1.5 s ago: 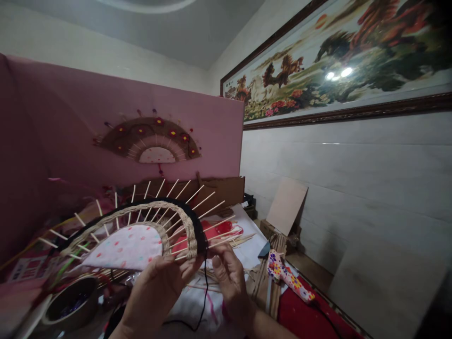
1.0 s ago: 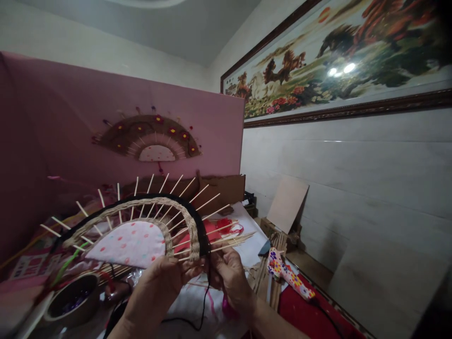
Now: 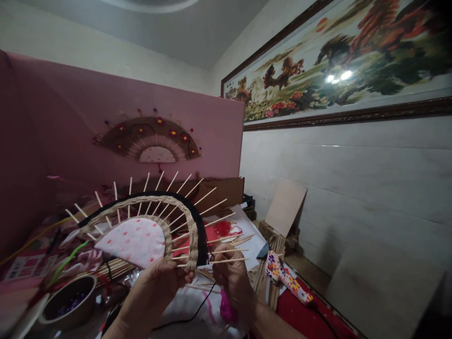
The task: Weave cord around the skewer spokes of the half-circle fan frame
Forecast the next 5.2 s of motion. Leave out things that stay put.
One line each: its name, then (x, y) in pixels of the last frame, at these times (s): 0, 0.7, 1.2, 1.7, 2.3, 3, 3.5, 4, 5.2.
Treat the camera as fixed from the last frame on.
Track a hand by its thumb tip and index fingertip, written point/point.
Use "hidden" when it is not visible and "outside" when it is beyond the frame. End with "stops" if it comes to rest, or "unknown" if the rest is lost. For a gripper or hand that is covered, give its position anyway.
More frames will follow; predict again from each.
half-circle skewer fan frame: (145, 223) (140, 222) (143, 220) (114, 207) (112, 215) (132, 223) (139, 224) (134, 226) (144, 226)
black cord: (210, 289) (210, 290) (213, 280) (214, 276) (218, 278) (213, 297) (208, 310) (199, 291) (213, 302)
left hand: (178, 266)/(178, 267) (180, 269)/(190, 253) (173, 263)/(179, 252) (159, 256)/(171, 236) (154, 255)/(161, 241) (171, 261)/(180, 240) (175, 264)/(176, 259) (172, 263)/(181, 241) (177, 265)/(176, 261)
right hand: (216, 256)/(217, 263) (214, 255)/(218, 265) (217, 247)/(219, 253) (225, 238)/(230, 250) (226, 243)/(226, 252) (196, 273)/(201, 283) (191, 279)/(185, 285) (201, 269)/(192, 275) (203, 268)/(211, 264)

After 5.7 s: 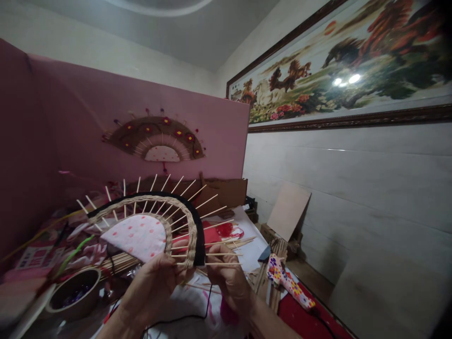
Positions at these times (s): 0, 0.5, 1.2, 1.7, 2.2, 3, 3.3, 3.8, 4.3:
half-circle skewer fan frame: (148, 222) (148, 222) (150, 222) (151, 221) (148, 222) (148, 224) (145, 225) (137, 225) (134, 223)
black cord: (210, 295) (210, 289) (207, 285) (209, 284) (209, 283) (208, 284) (207, 284) (206, 287) (204, 291)
left hand: (180, 262)/(178, 259) (179, 262)/(174, 263) (179, 264)/(176, 261) (179, 266)/(184, 259) (184, 265)/(183, 266) (182, 265)/(190, 255) (182, 262)/(183, 256) (179, 259)/(179, 257) (179, 257)/(187, 247)
right hand: (207, 262)/(212, 261) (205, 260)/(209, 260) (208, 258)/(210, 264) (208, 258)/(207, 264) (211, 255)/(210, 260) (207, 258)/(206, 258) (207, 257)/(204, 261) (202, 264)/(200, 274) (203, 269)/(198, 272)

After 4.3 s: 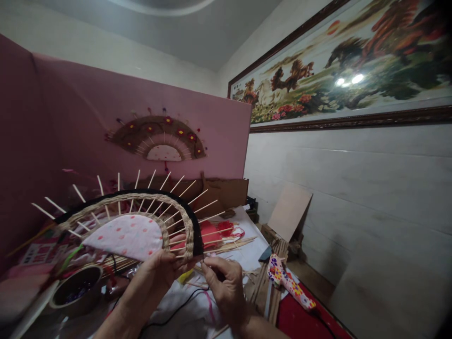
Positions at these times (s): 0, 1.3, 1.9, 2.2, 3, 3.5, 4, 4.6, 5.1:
half-circle skewer fan frame: (136, 221) (130, 215) (134, 213) (133, 214) (140, 217) (126, 214) (112, 211) (161, 227) (164, 229)
black cord: (204, 289) (206, 290) (206, 286) (205, 289) (205, 287) (208, 272) (210, 278) (211, 280) (211, 284)
left hand: (179, 256)/(188, 246) (177, 255)/(192, 235) (177, 257)/(193, 244) (176, 248)/(191, 237) (187, 251)/(197, 239) (179, 245)/(184, 226) (167, 241)/(171, 219) (189, 258)/(202, 244) (193, 260)/(204, 242)
right hand: (204, 268)/(199, 270) (205, 265)/(200, 268) (209, 255)/(209, 262) (208, 257)/(208, 263) (210, 254)/(208, 258) (217, 246)/(216, 251) (220, 241)/(219, 249) (215, 241)/(215, 246) (214, 243)/(213, 246)

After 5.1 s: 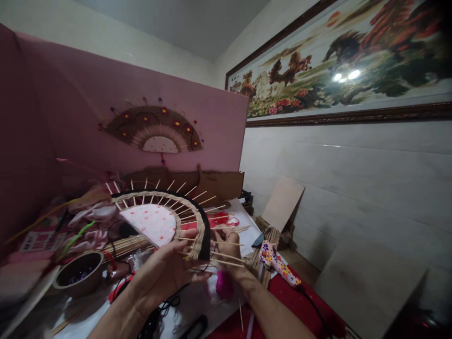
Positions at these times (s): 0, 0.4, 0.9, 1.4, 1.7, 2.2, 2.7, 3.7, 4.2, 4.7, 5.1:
half-circle skewer fan frame: (162, 216) (156, 215) (147, 213) (142, 212) (141, 211) (136, 210) (144, 208) (168, 219) (165, 216) (160, 212) (161, 213)
left hand: (190, 244)/(201, 228) (187, 241)/(195, 223) (178, 236)/(183, 218) (174, 235)/(181, 216) (174, 234)/(180, 215) (170, 234)/(176, 216) (174, 238)/(181, 221) (186, 246)/(200, 234) (184, 245)/(193, 235) stops
right hand: (210, 230)/(209, 233) (214, 227)/(213, 231) (223, 225)/(222, 230) (226, 226)/(224, 228) (228, 226)/(226, 228) stops

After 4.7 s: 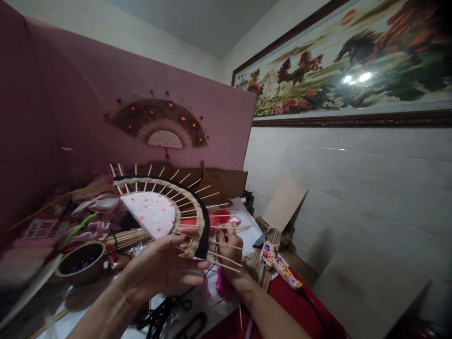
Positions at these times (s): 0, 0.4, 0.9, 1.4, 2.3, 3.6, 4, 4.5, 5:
half-circle skewer fan frame: (164, 206) (164, 207) (164, 206) (164, 206) (149, 200) (137, 210) (137, 210) (166, 207) (159, 220)
black cord: (211, 266) (211, 267) (211, 265) (209, 267) (209, 265) (200, 283) (200, 284) (211, 266) (212, 274)
left hand: (188, 239)/(197, 232) (187, 240)/(197, 230) (189, 239)/(199, 232) (187, 240)/(200, 231) (177, 223)/(184, 215) (177, 223)/(181, 211) (175, 222)/(179, 213) (182, 231)/(189, 220) (174, 250)/(179, 242)
right hand: (216, 229)/(219, 221) (218, 227)/(220, 221) (221, 228)/(218, 228) (222, 228)/(219, 229) (212, 234)/(204, 235) (200, 256)/(198, 231) (199, 258)/(197, 234) (207, 241)/(203, 234) (207, 236)/(202, 242)

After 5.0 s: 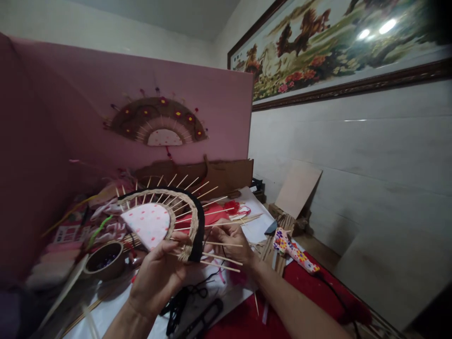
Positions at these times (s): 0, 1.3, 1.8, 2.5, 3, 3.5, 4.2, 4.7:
half-circle skewer fan frame: (162, 218) (163, 233) (163, 232) (159, 230) (165, 230) (157, 223) (147, 216) (159, 220)
black cord: (221, 264) (205, 272) (218, 266) (222, 254) (222, 249) (223, 244) (213, 244) (207, 225)
left hand: (181, 245)/(184, 237) (190, 251)/(192, 242) (192, 249)/(193, 244) (187, 250)/(187, 244) (195, 253)/(195, 249) (188, 249)/(188, 245) (179, 247)/(182, 241) (187, 253)/(189, 249)
right hand: (212, 228)/(209, 235) (203, 242)/(205, 253) (208, 243)/(208, 250) (235, 218)/(233, 220) (230, 215)/(230, 220) (230, 213)/(232, 218) (220, 209)/(223, 212) (211, 203)/(215, 206)

